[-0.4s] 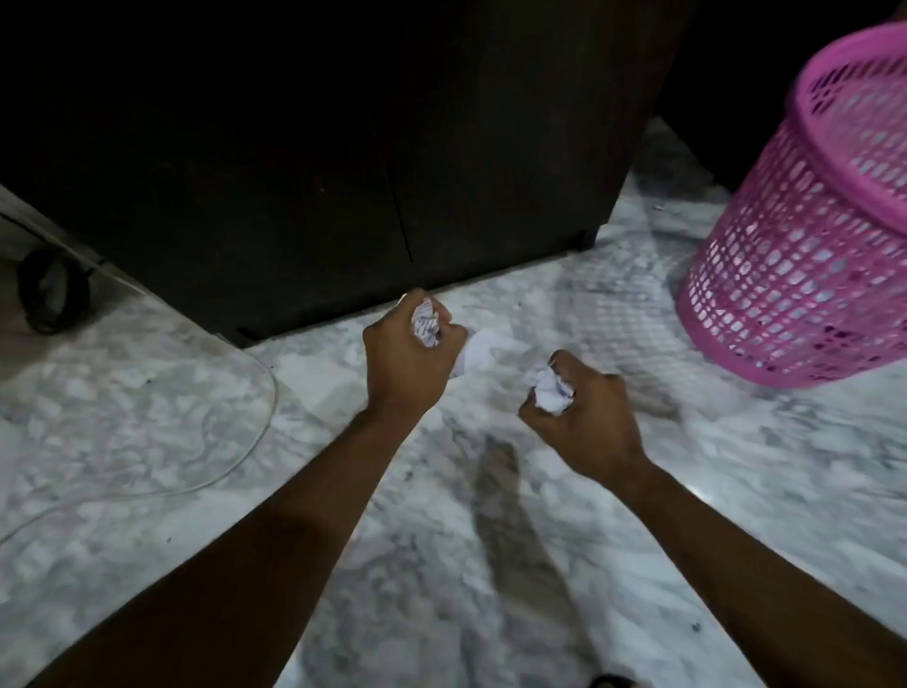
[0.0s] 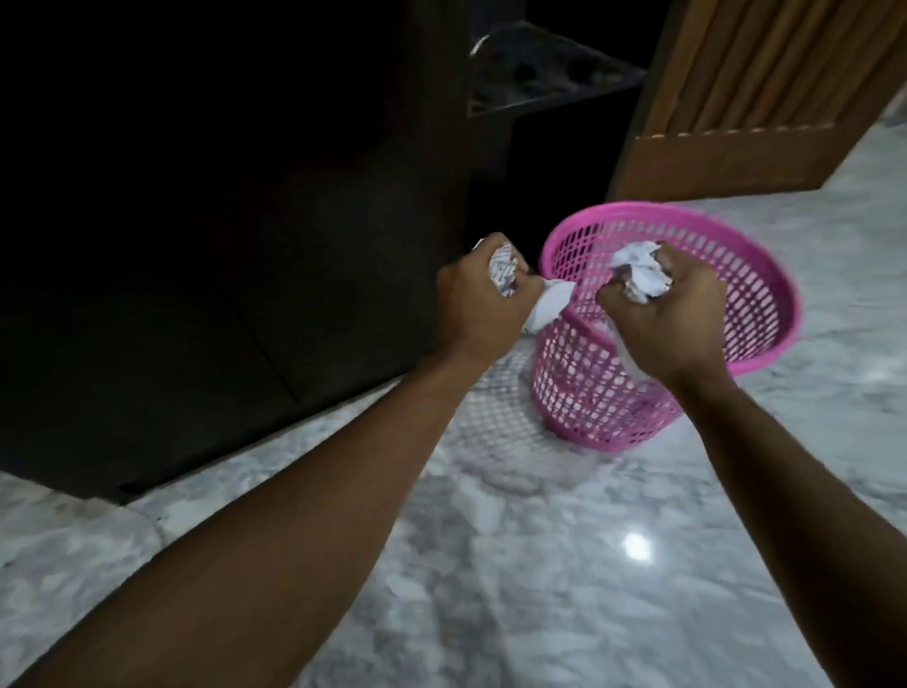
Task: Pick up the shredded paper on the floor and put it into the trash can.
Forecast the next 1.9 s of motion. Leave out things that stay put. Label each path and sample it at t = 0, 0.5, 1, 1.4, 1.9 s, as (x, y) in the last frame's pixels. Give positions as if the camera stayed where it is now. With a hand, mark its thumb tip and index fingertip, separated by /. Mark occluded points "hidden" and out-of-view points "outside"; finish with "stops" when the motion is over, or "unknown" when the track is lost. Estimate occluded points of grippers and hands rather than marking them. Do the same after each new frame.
left hand: (525, 281)/(512, 283) (653, 250)/(637, 288) (606, 279)/(595, 255) (560, 275)/(548, 296) (606, 214)/(608, 228)
right hand: (614, 286)/(618, 289) (667, 266)/(661, 289) (707, 293)/(709, 278) (747, 338)/(792, 330) (745, 288)/(782, 283)

